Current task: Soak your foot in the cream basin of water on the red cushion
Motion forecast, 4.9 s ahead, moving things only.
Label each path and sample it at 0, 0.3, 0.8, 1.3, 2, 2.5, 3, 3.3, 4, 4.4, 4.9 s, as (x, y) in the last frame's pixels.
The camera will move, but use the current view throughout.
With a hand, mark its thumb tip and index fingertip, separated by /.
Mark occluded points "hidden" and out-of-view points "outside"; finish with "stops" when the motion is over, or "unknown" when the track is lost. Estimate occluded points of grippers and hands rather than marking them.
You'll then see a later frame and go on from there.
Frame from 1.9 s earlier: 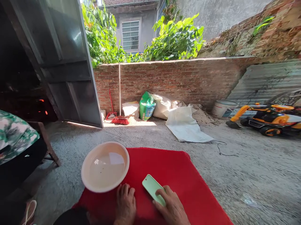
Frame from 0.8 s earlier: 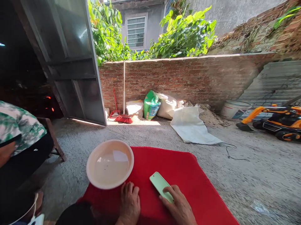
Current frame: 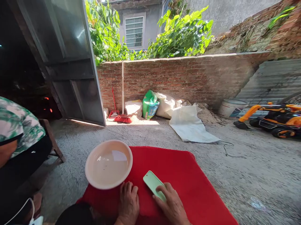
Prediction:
light green phone: (155, 186) (163, 179) (157, 183) (159, 182) (159, 183) (159, 183) (166, 181) (176, 177) (184, 175) (148, 175) (170, 172)
right hand: (155, 194)/(157, 192) (161, 185)/(163, 184) (155, 191)/(157, 189) (156, 188)/(159, 187) (157, 189)/(159, 188) (157, 190)/(159, 188) (165, 186)/(167, 185) (172, 181)/(175, 181) (179, 176)/(181, 178) (148, 180)/(150, 180) (167, 176)/(169, 177)

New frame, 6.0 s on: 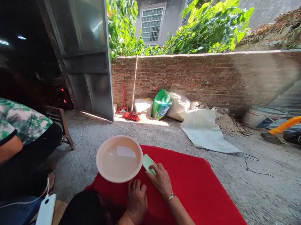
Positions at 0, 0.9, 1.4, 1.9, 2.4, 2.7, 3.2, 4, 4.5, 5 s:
light green phone: (150, 166) (150, 162) (199, 175) (188, 180) (202, 181) (188, 181) (190, 178) (178, 174) (193, 177) (195, 180)
right hand: (148, 171)/(149, 169) (148, 167)/(149, 166) (193, 175)/(195, 178) (185, 183)/(187, 185) (200, 184)/(201, 185) (185, 184)/(186, 185) (187, 180)/(189, 182) (177, 179)/(178, 178) (189, 180)/(190, 181) (189, 182)/(191, 182)

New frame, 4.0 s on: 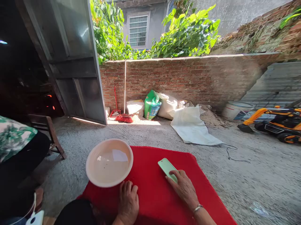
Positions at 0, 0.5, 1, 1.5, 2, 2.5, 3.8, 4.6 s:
light green phone: (168, 170) (181, 171) (183, 174) (167, 176) (156, 184) (157, 182) (149, 185) (148, 187)
right hand: (168, 175)/(169, 174) (178, 175)/(180, 175) (178, 176)/(181, 177) (166, 183)/(167, 182) (156, 192)/(157, 191) (156, 191)/(157, 189) (150, 193)/(150, 191) (148, 196)/(149, 194)

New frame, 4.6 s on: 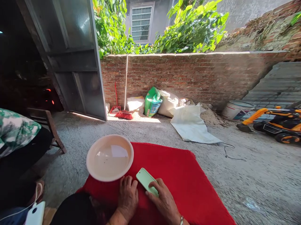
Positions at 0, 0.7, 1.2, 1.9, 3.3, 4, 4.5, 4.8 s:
light green phone: (148, 182) (148, 182) (148, 182) (148, 182) (149, 182) (153, 176) (169, 173) (168, 174)
right hand: (147, 191)/(148, 188) (147, 191)/(148, 189) (147, 190)/(149, 188) (146, 190)/(148, 187) (148, 190)/(150, 188) (152, 182)/(153, 181) (166, 178)/(168, 177) (166, 178)/(168, 177)

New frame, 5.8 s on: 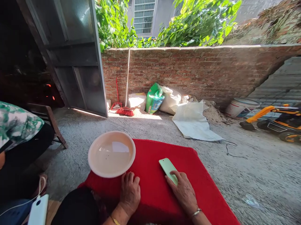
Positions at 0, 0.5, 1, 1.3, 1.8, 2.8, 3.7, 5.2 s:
light green phone: (169, 171) (170, 172) (170, 171) (170, 172) (163, 178) (163, 177) (162, 179) (179, 173)
right hand: (167, 175)/(169, 174) (167, 175)/(169, 174) (167, 175)/(168, 174) (167, 177)/(169, 176) (162, 185)/(163, 181) (163, 183)/(165, 181) (161, 186)/(162, 185) (174, 176)/(177, 176)

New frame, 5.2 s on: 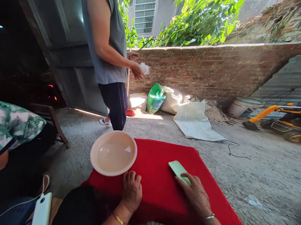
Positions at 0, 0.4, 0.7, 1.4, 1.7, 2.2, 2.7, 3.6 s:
light green phone: (180, 173) (165, 177) (188, 174) (194, 174) (148, 165) (184, 169) (172, 165) (191, 166)
right hand: (176, 176)/(178, 176) (166, 184)/(167, 181) (183, 176)/(186, 176) (188, 173)/(190, 175) (148, 169)/(150, 168) (178, 171)/(180, 171) (169, 169)/(171, 168) (183, 165)/(184, 167)

